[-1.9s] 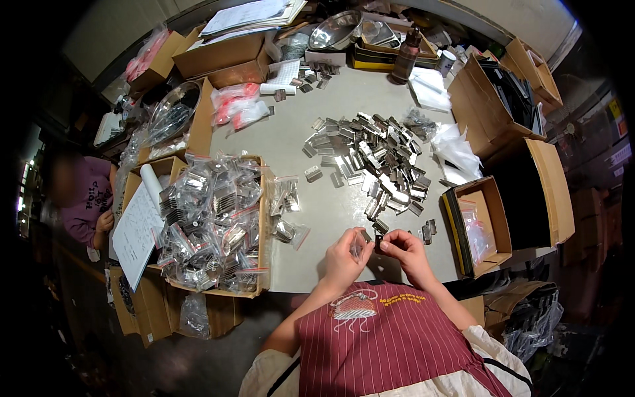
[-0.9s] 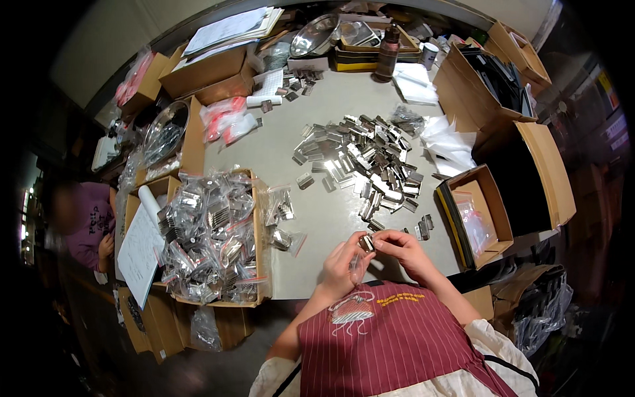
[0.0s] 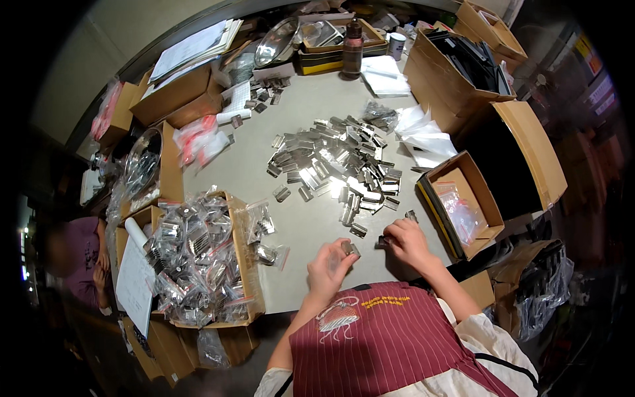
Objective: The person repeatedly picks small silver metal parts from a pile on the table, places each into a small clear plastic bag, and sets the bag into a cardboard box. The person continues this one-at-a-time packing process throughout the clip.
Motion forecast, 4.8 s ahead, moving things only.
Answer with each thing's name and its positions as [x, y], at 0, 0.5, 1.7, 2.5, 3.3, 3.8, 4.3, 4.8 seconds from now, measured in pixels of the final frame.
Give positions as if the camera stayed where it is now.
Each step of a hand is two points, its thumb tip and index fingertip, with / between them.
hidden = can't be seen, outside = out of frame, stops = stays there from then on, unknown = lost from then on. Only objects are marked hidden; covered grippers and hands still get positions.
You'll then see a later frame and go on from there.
small clear zip bag: [334, 260] [328, 248] hidden hidden [318, 249] [322, 254] stops
stack of silver metal parts: [349, 249] [357, 258] hidden hidden [352, 257] [355, 262] stops
small silver metal part: [383, 241] [355, 250] hidden hidden hidden hidden hidden hidden
left hand: [353, 256]/[344, 250] [356, 258]/[342, 258] [344, 254]/[336, 259] [342, 252]/[338, 247] [344, 245]/[332, 253] [344, 254]/[340, 252] [347, 250]/[335, 258] [346, 251]/[335, 260]
right hand: [389, 240]/[389, 234] [368, 253]/[359, 247] [398, 218]/[397, 214] [360, 241]/[354, 238] [364, 253]/[360, 247] [366, 258]/[362, 251] [366, 260]/[364, 252] [363, 262]/[363, 254]

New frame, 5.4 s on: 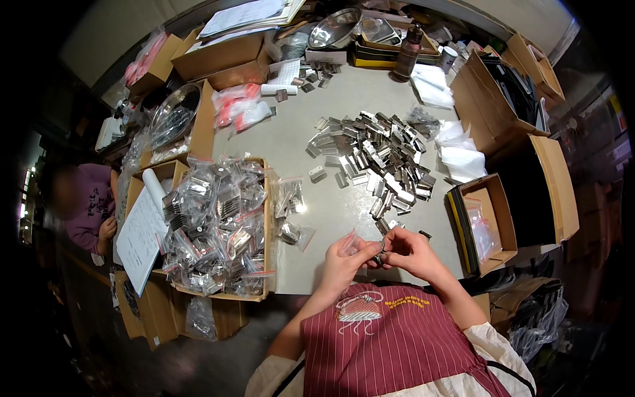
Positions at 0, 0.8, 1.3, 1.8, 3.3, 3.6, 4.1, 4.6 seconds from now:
small clear zip bag: [350, 245] [326, 246] [327, 260] [333, 259] [344, 258] [341, 257] stops
stack of silver metal parts: [379, 257] [347, 250] [334, 261] [337, 257] [346, 256] [341, 257] [341, 260] [340, 262]
left hand: [375, 242]/[369, 249] [337, 247]/[333, 246] [333, 260]/[329, 249] [340, 261]/[339, 247] [354, 261]/[352, 249] [358, 263]/[360, 250] [346, 252]/[347, 239] [332, 251]/[323, 238]
right hand: [384, 258]/[387, 249] [354, 256]/[350, 242] [361, 269]/[344, 259] [361, 277]/[340, 268] [355, 259]/[338, 246] [352, 265]/[330, 242] [347, 249]/[343, 230] [348, 254]/[341, 240]

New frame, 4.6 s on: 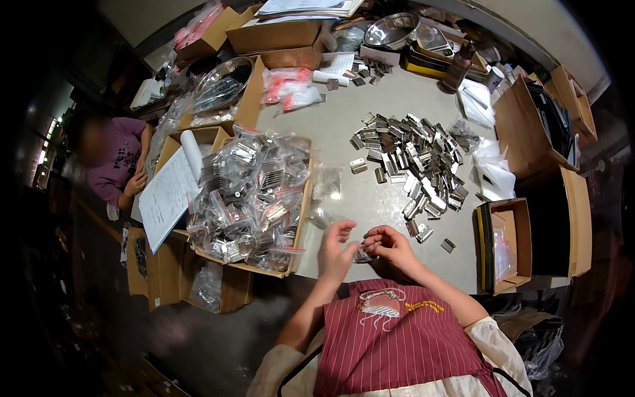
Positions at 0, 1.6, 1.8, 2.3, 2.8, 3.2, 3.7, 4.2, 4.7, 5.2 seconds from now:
small clear zip bag: [364, 254] [351, 260] [348, 262] [364, 255] [372, 248] [374, 246] [372, 246] [362, 242] stops
stack of silver metal parts: [364, 256] [351, 261] [348, 262] [364, 256] [372, 249] [374, 246] [368, 244] [362, 241] stops
small clear zip bag: hidden hidden hidden hidden hidden hidden hidden hidden [498, 240] [430, 240]
left hand: [360, 242]/[353, 229] [356, 260]/[350, 246] [356, 263]/[348, 249] [361, 255]/[354, 254] [363, 251]/[361, 243] [364, 242]/[364, 236] [364, 243]/[363, 241] [331, 236]/[330, 234] [369, 235]/[374, 229] [425, 250]/[424, 228]
right hand: [373, 249]/[369, 234] [360, 259]/[364, 250] [359, 261]/[364, 258] [374, 255]/[377, 248] [390, 262]/[383, 247] [383, 250]/[384, 241] [376, 252]/[375, 241] [400, 247]/[403, 244] [496, 224]/[503, 224] [436, 258]/[438, 221]

